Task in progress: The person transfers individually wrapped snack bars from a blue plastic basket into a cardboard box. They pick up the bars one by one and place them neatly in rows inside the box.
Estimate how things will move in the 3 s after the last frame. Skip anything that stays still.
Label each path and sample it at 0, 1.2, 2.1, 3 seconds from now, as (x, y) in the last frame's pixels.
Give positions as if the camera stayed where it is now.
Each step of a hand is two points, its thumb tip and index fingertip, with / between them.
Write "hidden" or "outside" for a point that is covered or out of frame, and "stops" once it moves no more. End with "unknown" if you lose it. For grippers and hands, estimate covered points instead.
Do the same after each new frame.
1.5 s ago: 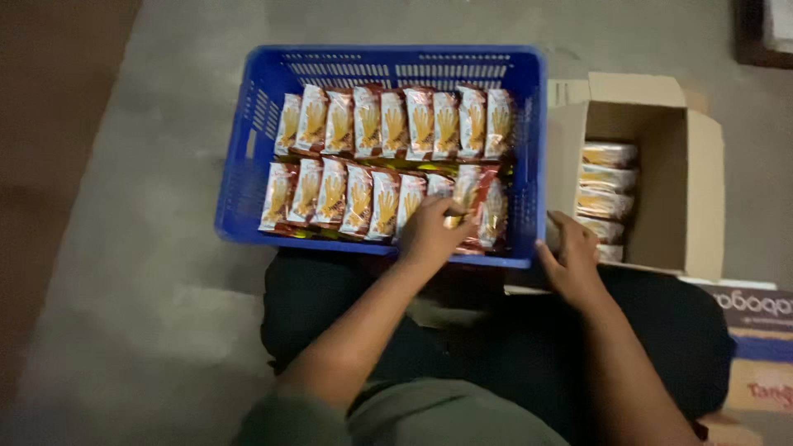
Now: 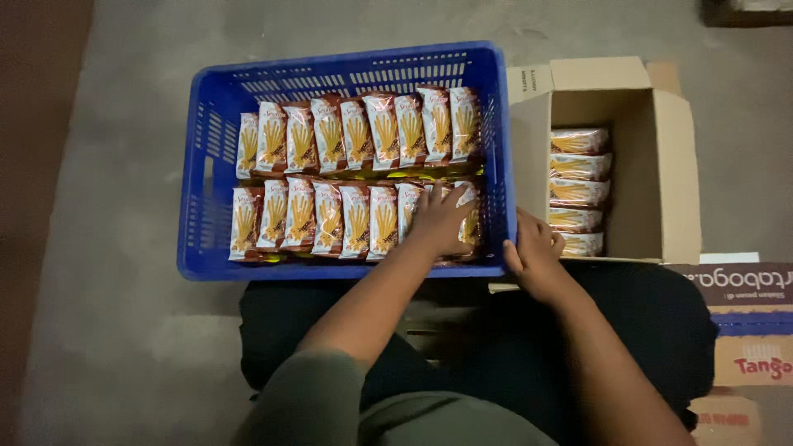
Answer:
white and brown snack packet: hidden (570, 189) (575, 188) (447, 260)
left hand: (472, 255)/(472, 211) (450, 249)/(444, 255) (447, 248)/(442, 256) (429, 291)/(429, 255)
right hand: (504, 248)/(509, 215) (581, 196)/(582, 177) (600, 193)/(592, 190) (481, 291)/(480, 252)

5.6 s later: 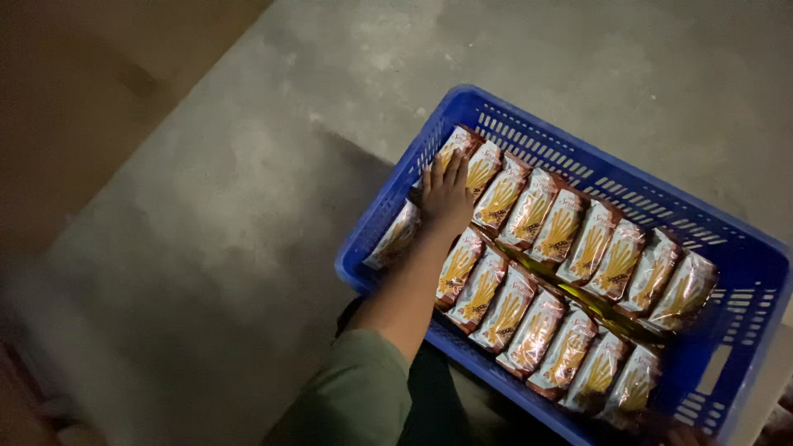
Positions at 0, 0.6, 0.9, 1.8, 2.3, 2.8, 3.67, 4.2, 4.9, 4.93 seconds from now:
white and brown snack packet: (790, 431) (790, 431) (790, 431) (790, 431) (790, 431) (769, 409) outside outside (590, 425) (588, 412)
left hand: (471, 192)/(468, 158) (486, 220)/(484, 219) (543, 356)/(546, 348) (548, 368)/(537, 368) (524, 348)/(518, 352) (523, 342)/(512, 354) (530, 348)/(524, 350) outside (530, 424)/(546, 422) (526, 413)/(540, 413)
right hand: (719, 437)/(715, 408) (646, 444)/(649, 422) outside/(650, 444) outside outside (756, 431)/(778, 414) outside outside outside/(657, 434) outside/(666, 431)

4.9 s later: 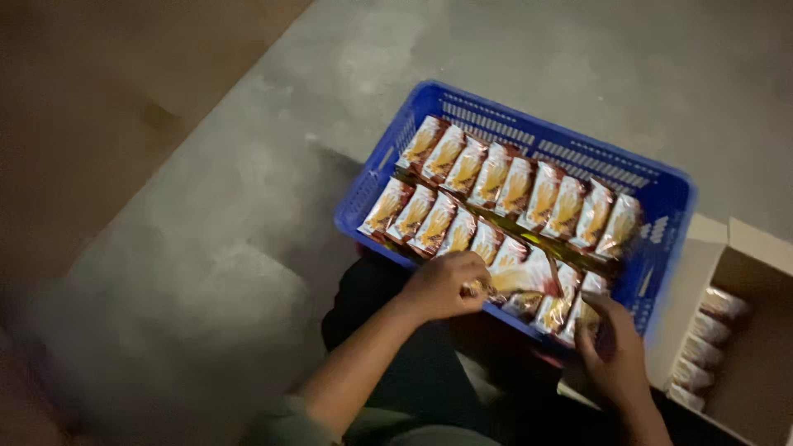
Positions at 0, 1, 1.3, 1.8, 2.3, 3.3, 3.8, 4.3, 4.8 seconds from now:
white and brown snack packet: (519, 279) (446, 148) (448, 146) (446, 145) (434, 144) stops
white and brown snack packet: (725, 306) (725, 306) (725, 306) (725, 306) (725, 306) (725, 306) (725, 306) (700, 281) (714, 282)
left hand: (478, 295)/(488, 291) (446, 168)/(445, 159) (450, 175)/(448, 152) (450, 169)/(450, 149) (467, 191)/(468, 193) (482, 279)/(474, 275) (464, 277)/(461, 284) (463, 275)/(461, 282) (475, 276)/(468, 284)
right hand: (584, 335)/(588, 303) (570, 342)/(562, 336) (567, 343)/(557, 339) (565, 343)/(559, 338) (562, 337)/(559, 331) (703, 306)/(703, 299) (665, 325)/(695, 295) (692, 315)/(699, 280) (714, 317)/(720, 295)

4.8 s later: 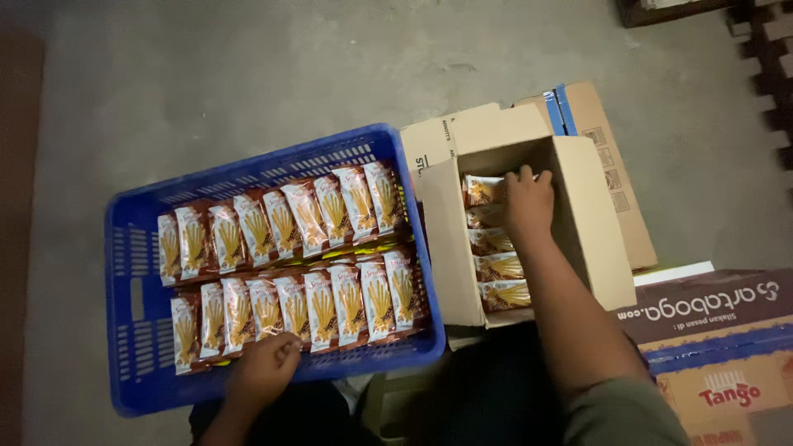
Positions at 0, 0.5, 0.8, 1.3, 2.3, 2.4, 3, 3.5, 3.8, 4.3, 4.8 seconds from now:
white and brown snack packet: (493, 190) (476, 262) (357, 363) (268, 386) (201, 253) (206, 250) (213, 244) (215, 242) (221, 234) stops
left hand: (299, 352)/(301, 362) (299, 361)/(303, 355) (314, 401)/(308, 388) (288, 396)/(285, 385) (228, 274)/(219, 274) (236, 273)/(222, 267) (218, 272)/(210, 255) (221, 280)/(204, 247) (231, 257)/(209, 234) (227, 257)/(208, 235) (269, 338)/(277, 333)
right hand: (523, 208)/(514, 186) (514, 289)/(507, 256) (419, 361)/(395, 335) (339, 382)/(311, 365) (424, 324)/(417, 318) (423, 326)/(415, 320) (403, 338)/(396, 331) (399, 340)/(394, 332) (402, 339)/(397, 332) (397, 342)/(393, 335) (379, 348)/(381, 336)

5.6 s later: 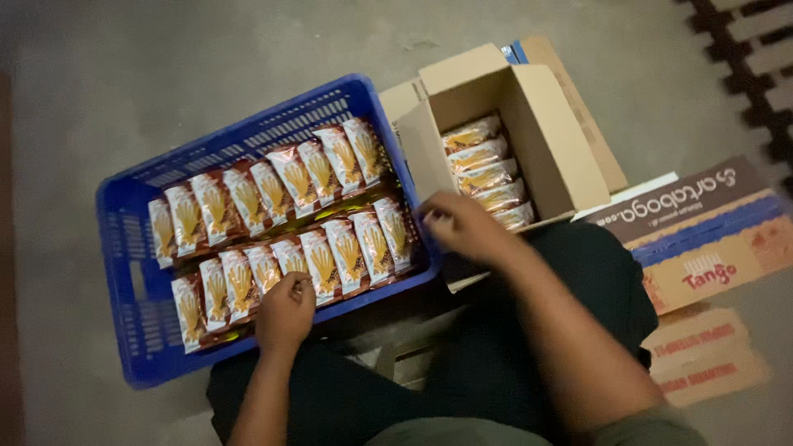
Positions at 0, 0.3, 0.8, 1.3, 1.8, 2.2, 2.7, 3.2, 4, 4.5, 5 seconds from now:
white and brown snack packet: (487, 177) (487, 177) (487, 177) (487, 177) (474, 175) (473, 172) (472, 142) (386, 264) (245, 284) (214, 217) (234, 195)
left hand: (307, 294)/(311, 290) (307, 286)/(312, 282) (295, 287)/(305, 285) (291, 288)/(301, 284) (293, 289)/(302, 285) (294, 287)/(303, 285) (299, 287)/(302, 285) (313, 308)/(312, 300) (269, 329)/(263, 325) (248, 246)/(243, 245) (261, 218)/(238, 206)
right hand: (432, 226)/(421, 216) (489, 169)/(483, 162) (481, 202)/(482, 199) (484, 188)/(474, 189) (497, 183)/(483, 168) (488, 181)/(479, 167) (495, 181)/(494, 156) (429, 287)/(414, 268) (413, 242)/(415, 212) (408, 248)/(433, 216) (409, 242)/(431, 213)

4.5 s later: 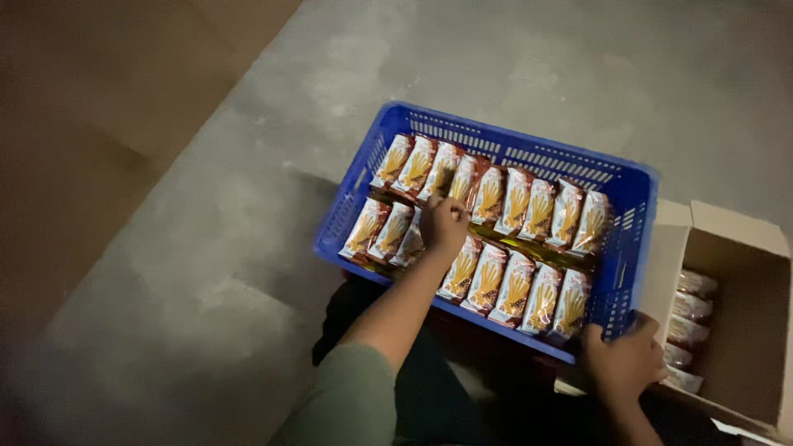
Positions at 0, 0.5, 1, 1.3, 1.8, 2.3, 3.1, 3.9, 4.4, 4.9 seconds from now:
white and brown snack packet: (677, 356) (677, 356) (677, 356) (677, 356) (677, 356) (677, 356) (677, 356) (677, 356) (661, 351) (704, 334)
left hand: (463, 222)/(465, 220) (478, 208)/(471, 187) (474, 206)/(461, 178) (473, 202)/(463, 177) (492, 213)/(486, 216) (520, 318)/(512, 317) (531, 319)/(527, 321) (532, 306)/(531, 308) stops
right hand: (598, 333)/(639, 327) (598, 329)/(637, 323) (597, 328)/(636, 326) (599, 329)/(635, 325) (595, 328)/(630, 321) (633, 362)/(653, 343) (697, 404)/(694, 384) (653, 370)/(648, 368) (662, 375)/(657, 346) (700, 385)/(710, 356)

